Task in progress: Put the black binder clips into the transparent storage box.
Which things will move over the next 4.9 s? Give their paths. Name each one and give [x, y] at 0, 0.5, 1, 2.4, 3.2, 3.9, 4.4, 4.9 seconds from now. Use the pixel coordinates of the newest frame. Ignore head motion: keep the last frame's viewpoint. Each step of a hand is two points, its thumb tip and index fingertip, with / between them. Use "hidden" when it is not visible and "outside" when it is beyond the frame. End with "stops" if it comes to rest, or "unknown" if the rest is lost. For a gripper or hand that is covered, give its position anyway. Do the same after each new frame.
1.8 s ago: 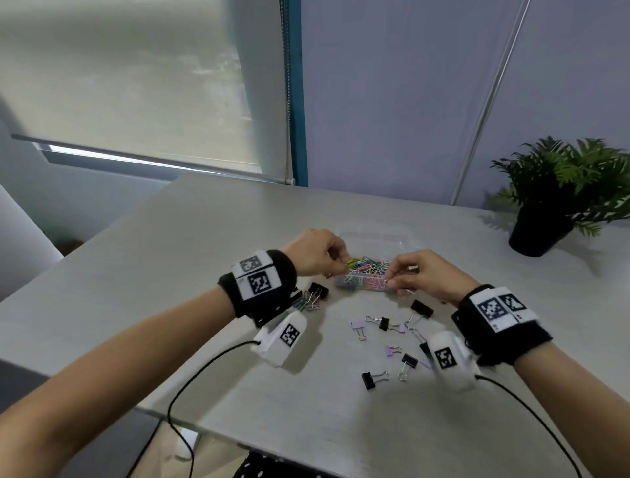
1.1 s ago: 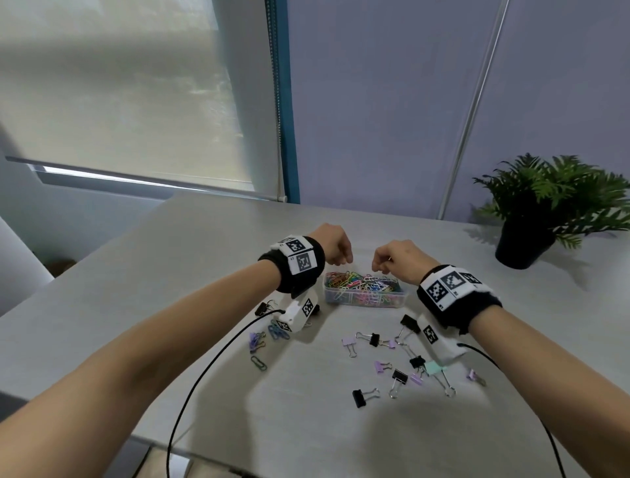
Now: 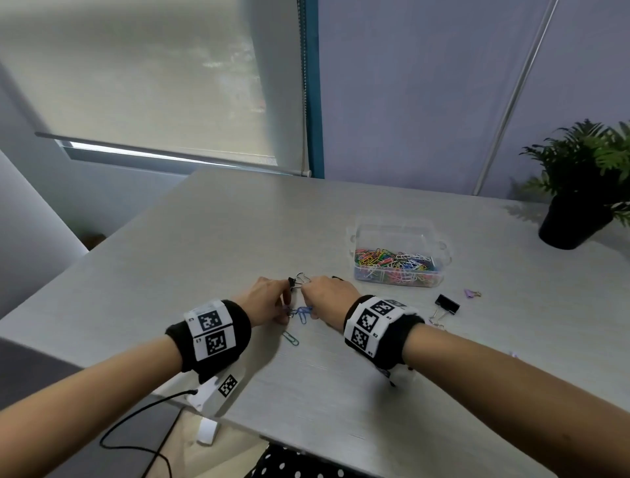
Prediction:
left hand: [283, 313]/[287, 302] [287, 318]/[289, 306] [291, 333]/[297, 323] [375, 232]/[382, 232] [304, 293]/[318, 289] [323, 301]/[324, 293] [315, 312]/[316, 300] [320, 325]/[319, 318]
right hand: [313, 304]/[309, 296] [324, 315]/[320, 311] [326, 315]/[323, 316] [419, 294]/[413, 292] [347, 282]/[340, 279] [361, 304]/[362, 293] [348, 303]/[348, 296] [350, 312]/[352, 309]

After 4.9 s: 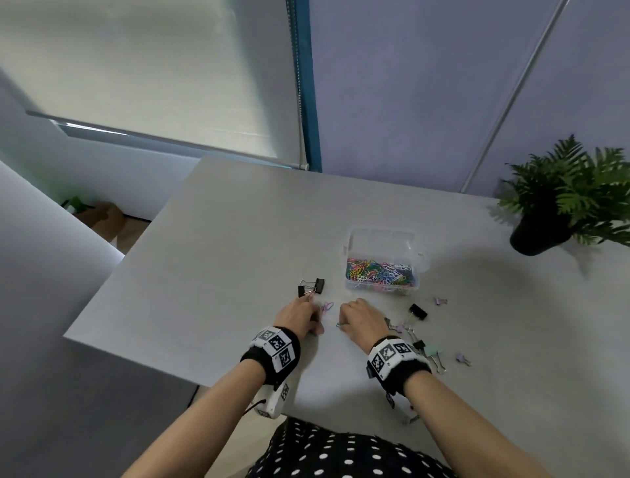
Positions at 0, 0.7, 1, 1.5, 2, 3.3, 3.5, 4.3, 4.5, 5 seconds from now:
large black binder clip: [417, 312] [417, 312] [417, 312] [417, 312] [417, 312] [417, 312] [417, 312] [418, 311] [409, 316] [413, 336]
left hand: [318, 330]/[317, 323] [357, 269]/[368, 265] [297, 277]/[315, 274] [310, 319]/[313, 307] [312, 321]/[309, 313] [366, 254]/[363, 257] [335, 255]/[341, 253] [310, 295]/[303, 294] [317, 300]/[304, 299] [321, 295]/[315, 297]
right hand: [341, 320]/[343, 316] [395, 270]/[397, 265] [398, 267]/[396, 263] [336, 322]/[320, 301] [348, 318]/[341, 314] [403, 269]/[400, 266] [417, 280]/[410, 276] [410, 320]/[421, 299] [401, 322]/[406, 310] [397, 344]/[413, 331]

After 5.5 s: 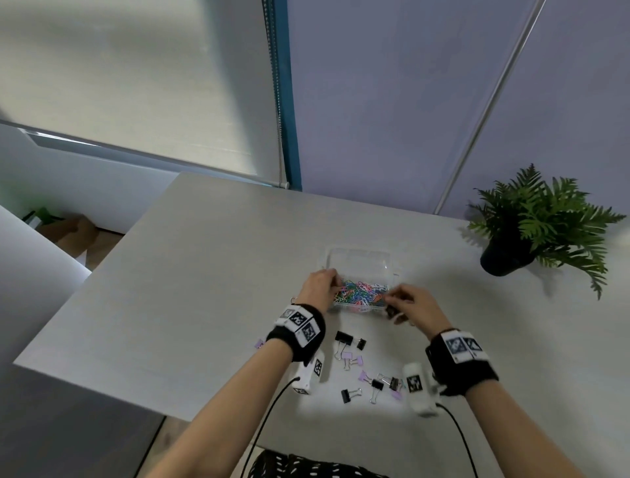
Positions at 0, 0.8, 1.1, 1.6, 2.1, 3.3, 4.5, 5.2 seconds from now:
large black binder clip: [392, 310] [359, 291] stops
large black binder clip: [304, 302] [309, 296] [309, 297] [293, 300] [334, 267] [346, 274] stops
large black binder clip: [344, 338] [344, 338] [344, 338] [344, 338] [344, 338] [345, 341] hidden [332, 282]
mint green binder clip: [408, 377] [408, 377] [408, 377] [406, 375] [404, 373] [375, 293] stops
left hand: [337, 286]/[338, 284] [304, 296]/[308, 287] [306, 301]/[306, 286] [296, 307]/[287, 294] [337, 275]/[332, 260] [328, 367]/[348, 349] [337, 275]/[340, 260] [274, 339]/[277, 326]
right hand: [388, 300]/[385, 300] [400, 300]/[395, 292] [415, 346]/[407, 341] [396, 377]/[392, 365] [396, 366]/[402, 364] [421, 382]/[415, 360] [398, 388]/[393, 373] [409, 358]/[409, 356]

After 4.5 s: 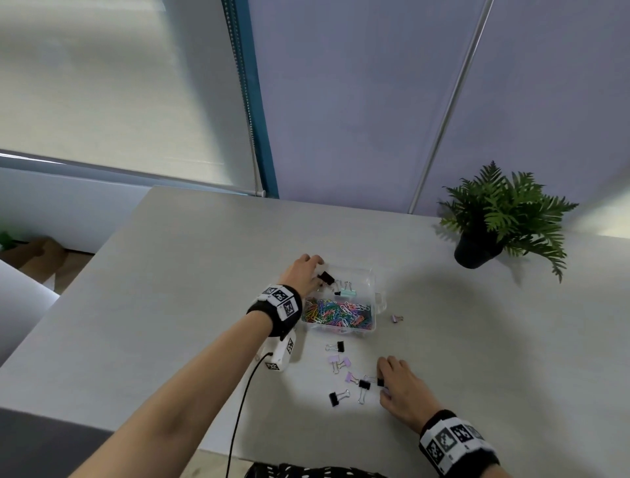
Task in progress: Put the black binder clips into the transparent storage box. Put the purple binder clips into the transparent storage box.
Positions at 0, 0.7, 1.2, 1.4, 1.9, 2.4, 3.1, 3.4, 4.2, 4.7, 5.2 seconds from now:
black binder clip: [283, 321] [283, 321] [283, 321] [283, 321] [283, 321] [283, 321] [286, 335] [316, 386] hidden hidden hidden
black binder clip: [335, 399] [335, 399] [335, 399] [335, 399] [335, 399] [335, 399] [335, 399] [335, 399] [331, 398] [324, 374] [318, 349]
small black binder clip: [364, 385] [364, 385] [364, 385] [364, 385] [364, 385] [364, 385] [364, 385] [364, 385] [364, 385] [361, 402] [358, 387]
small black binder clip: [381, 382] [379, 380] [379, 380] [379, 380] [379, 380] [379, 380] [385, 370] [380, 300] [338, 283] stops
purple binder clip: hidden [393, 351] [350, 281] [355, 286] stops
purple binder clip: hidden hidden [268, 343] [269, 328] [297, 307] [322, 287] stops
left hand: [318, 279]/[320, 264] [258, 349]/[260, 335] [267, 350]/[271, 343] [270, 334]/[274, 326] [322, 273]/[326, 269] [267, 293]/[277, 288] [287, 341]/[289, 332] [315, 376]/[321, 375] [322, 411]/[337, 397] [313, 407]/[328, 392] [319, 357]/[331, 339]
right hand: [384, 386]/[379, 372] [393, 355]/[392, 353] [347, 277]/[347, 276] [357, 272]/[354, 275] [386, 331]/[389, 312] [382, 364]/[378, 365] [384, 376]/[382, 373] [383, 299]/[378, 300] [359, 371]/[352, 367] [363, 405]/[365, 394] [353, 384]/[350, 382]

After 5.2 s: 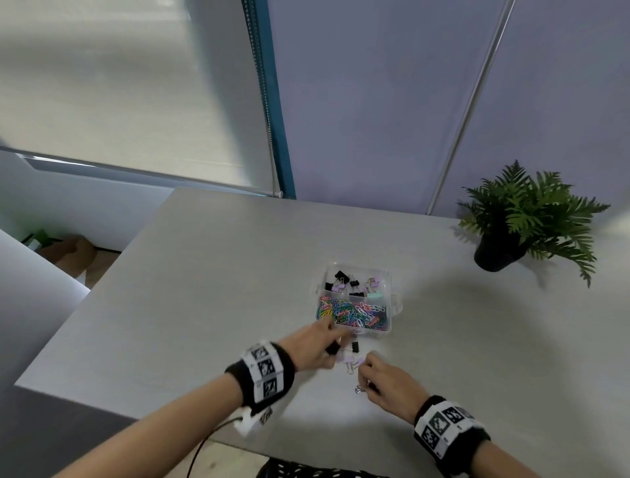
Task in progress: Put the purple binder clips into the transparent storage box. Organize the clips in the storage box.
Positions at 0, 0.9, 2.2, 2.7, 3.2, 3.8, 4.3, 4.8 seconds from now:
transparent storage box: [354, 299] [354, 299] [354, 299] [354, 299] [354, 299] [354, 299] [346, 359] [337, 382]
small black binder clip: [354, 347] [354, 347] [326, 375] [324, 371] [354, 267] hidden hidden hidden
small black binder clip: [372, 387] [380, 401] hidden hidden hidden hidden hidden hidden
purple binder clip: [364, 378] [364, 378] [364, 378] [364, 386] [364, 392] [374, 389] hidden hidden
left hand: [333, 356]/[346, 338] [359, 324]/[362, 318] [323, 382]/[327, 373] [323, 371]/[328, 370] [353, 271]/[356, 272] [323, 298]/[313, 274] [311, 352]/[310, 320] [298, 377]/[298, 339]
right hand: [367, 385]/[365, 383] [385, 402]/[373, 394] [359, 314]/[353, 313] [371, 406]/[361, 382] [366, 392]/[360, 382] [373, 389]/[371, 391] [382, 326]/[376, 321] [383, 365]/[359, 373]

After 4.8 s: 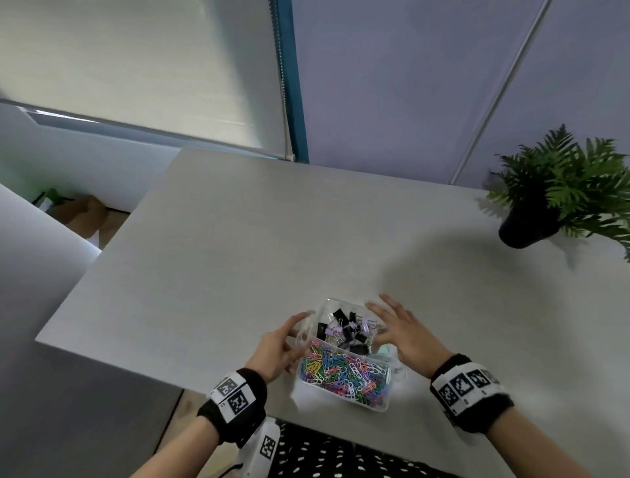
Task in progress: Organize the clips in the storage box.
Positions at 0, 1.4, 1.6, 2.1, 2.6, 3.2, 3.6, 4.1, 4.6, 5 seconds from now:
transparent storage box: [348, 355] [348, 354] [348, 350] [346, 348] [346, 347] [347, 347] [347, 348] [348, 349] [347, 345] [347, 342]
mint green binder clip: [386, 351] [366, 334] stops
right hand: [395, 340]/[370, 347] [377, 351]/[368, 343] [374, 388]/[372, 383] [379, 372]/[371, 383] [388, 409]/[359, 399] [365, 364]/[336, 354] [361, 369]/[353, 368] [367, 369]/[347, 366] [348, 365]/[335, 362] [345, 361]/[318, 353]

